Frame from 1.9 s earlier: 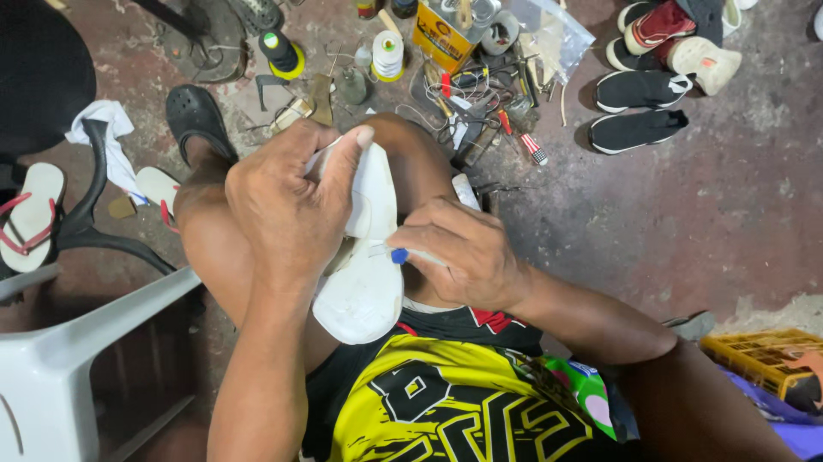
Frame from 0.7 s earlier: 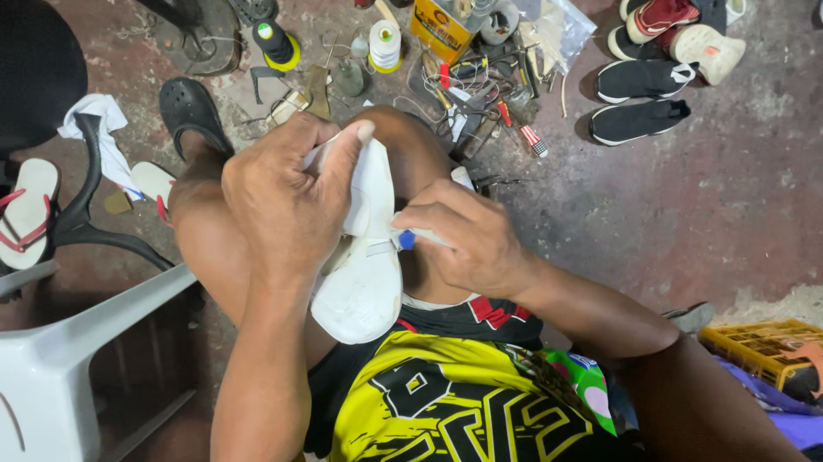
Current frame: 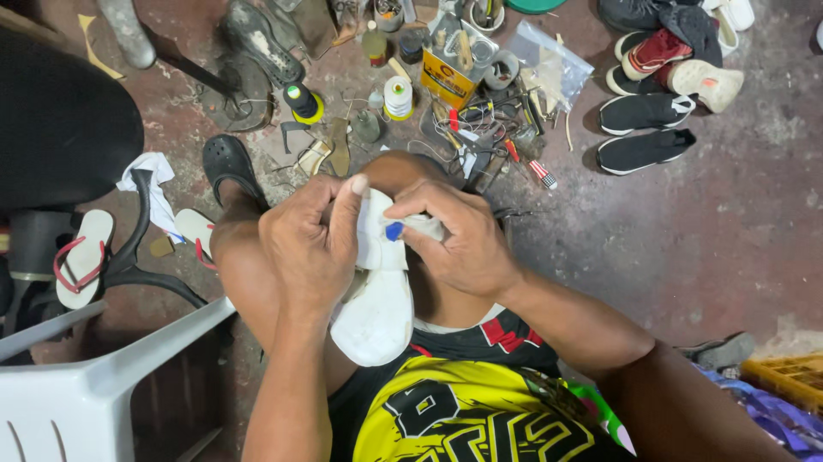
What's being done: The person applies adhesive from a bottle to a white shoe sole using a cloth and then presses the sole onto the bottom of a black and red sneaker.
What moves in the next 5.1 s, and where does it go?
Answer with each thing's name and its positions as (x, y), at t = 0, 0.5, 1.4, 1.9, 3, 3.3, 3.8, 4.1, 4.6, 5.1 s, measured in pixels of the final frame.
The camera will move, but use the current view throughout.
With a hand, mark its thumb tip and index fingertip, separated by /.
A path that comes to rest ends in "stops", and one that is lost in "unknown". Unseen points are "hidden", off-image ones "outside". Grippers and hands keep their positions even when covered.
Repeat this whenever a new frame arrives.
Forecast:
black and red sneaker with peeling white sole: (378, 272) (379, 265) (374, 274) (372, 271) (364, 273) (368, 273) (357, 275) (352, 267) (354, 270) (356, 276)
small blue-capped glue bottle wrapped in cloth: (409, 228) (427, 206) (392, 211) (402, 221) (392, 237) (401, 224) (393, 245) (390, 271) (419, 228) (416, 273)
left hand: (357, 177)/(351, 192) (351, 172)/(346, 193) (344, 203)/(358, 205) (350, 209)/(371, 205) (337, 209)/(352, 206) (340, 197)/(346, 213) (360, 217)/(350, 206) (346, 188)/(338, 199) (337, 190)/(331, 206) (336, 201)/(323, 217)
right hand: (397, 226)/(394, 207) (421, 202)/(418, 183) (385, 217)/(381, 197) (404, 219)/(396, 204) (394, 235)/(390, 224) (395, 224)/(391, 209) (393, 244)/(389, 229) (387, 272)/(383, 256) (411, 232)/(403, 220) (418, 270)/(403, 257)

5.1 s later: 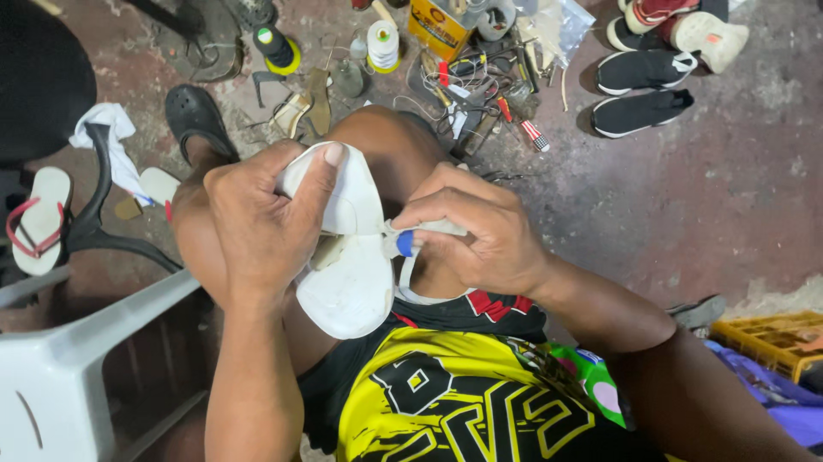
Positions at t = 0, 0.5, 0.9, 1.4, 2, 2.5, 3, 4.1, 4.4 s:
black and red sneaker with peeling white sole: (348, 239) (355, 254) (349, 250) (344, 243) (326, 241) (316, 246) (323, 238) (302, 263) (300, 267)
small blue-capped glue bottle wrapped in cloth: (417, 237) (391, 277) (389, 318) (382, 260) (429, 202) (353, 249) (351, 223) (324, 261) (295, 273)
left hand: (328, 151)/(312, 171) (324, 171)/(307, 211) (325, 163)/(306, 201) (307, 153)/(296, 186) (241, 169)/(265, 199) (223, 175)/(255, 211) (290, 208)/(270, 201) (259, 237)/(242, 231) (232, 256)/(223, 253)
right hand: (418, 235)/(403, 219) (402, 270)/(389, 263) (399, 306)/(387, 297) (394, 256)/(383, 239) (420, 203)/(422, 187) (368, 235)/(363, 225) (357, 211)/(363, 201) (331, 252)/(320, 235) (304, 258)/(296, 241)

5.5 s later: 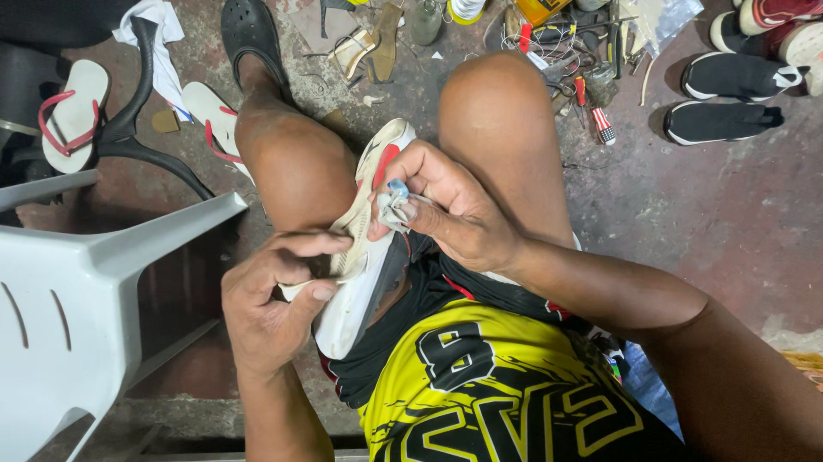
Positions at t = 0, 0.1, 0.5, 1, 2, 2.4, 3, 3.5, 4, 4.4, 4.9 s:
black and red sneaker with peeling white sole: (366, 244) (365, 242) (363, 244) (364, 257) (380, 251) (380, 250) (368, 252) (364, 252) (367, 244) (383, 242) (404, 229)
small blue-capped glue bottle wrapped in cloth: (399, 205) (398, 204) (400, 203) (372, 276) (458, 200) (460, 211) (441, 253) (429, 307) (439, 297) (464, 254) (469, 232)
left hand: (338, 281)/(303, 284) (330, 278)/(300, 287) (324, 262)/(317, 277) (335, 248)/(323, 267) (346, 261)/(332, 279) (377, 329)/(327, 317) (362, 347)/(326, 368) (348, 343)/(331, 346) (325, 238)/(320, 224) (359, 216)/(340, 219) (399, 178)/(371, 160)
right hand: (411, 209)/(388, 193) (412, 210)/(387, 193) (410, 215)/(391, 198) (382, 268)/(368, 245) (455, 203)/(457, 190) (465, 219)/(462, 195) (442, 261)/(431, 241) (450, 302)/(413, 290) (455, 293)/(419, 270) (471, 262)/(447, 232) (446, 224)/(460, 207)

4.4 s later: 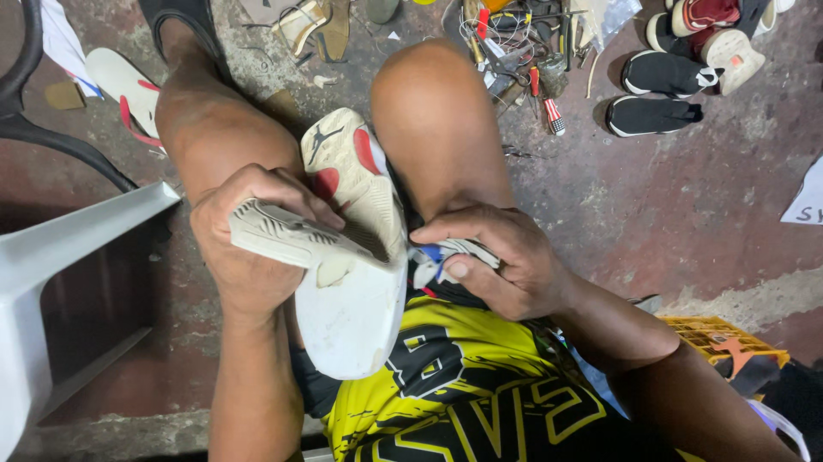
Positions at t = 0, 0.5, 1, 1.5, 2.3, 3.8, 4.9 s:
black and red sneaker with peeling white sole: (352, 244) (377, 230) (367, 225) (377, 201) (381, 206) (415, 202) (451, 229)
small blue-capped glue bottle wrapped in cloth: (440, 255) (446, 232) (453, 207) (452, 191) (403, 209) (428, 221) (461, 233)
left hand: (326, 215)/(303, 217) (371, 173)/(338, 151) (361, 212)/(332, 149) (377, 144)/(366, 124) (383, 133)/(368, 134) (378, 129)/(373, 136) (440, 149)/(418, 149)
right hand: (446, 263)/(422, 232) (421, 223)/(438, 206) (412, 196)/(417, 189) (429, 182)/(441, 181) (439, 213)/(415, 192) (464, 227)/(443, 206) (496, 259)/(489, 233)

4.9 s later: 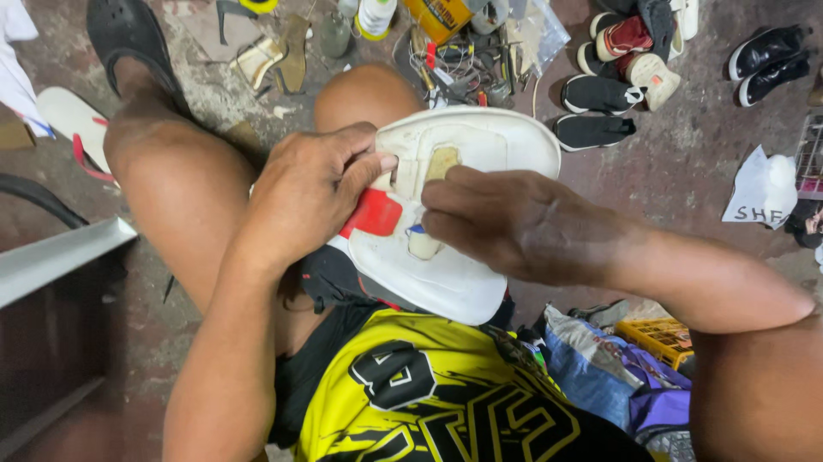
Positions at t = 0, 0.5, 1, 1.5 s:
black and red sneaker with peeling white sole: (409, 228) (404, 235) (387, 218) (415, 226)
small blue-capped glue bottle wrapped in cloth: (417, 227) (421, 223) (391, 199) (449, 232)
right hand: (450, 246)/(441, 224) (447, 221)/(428, 207) (410, 195)/(404, 183) (477, 236)/(466, 219)

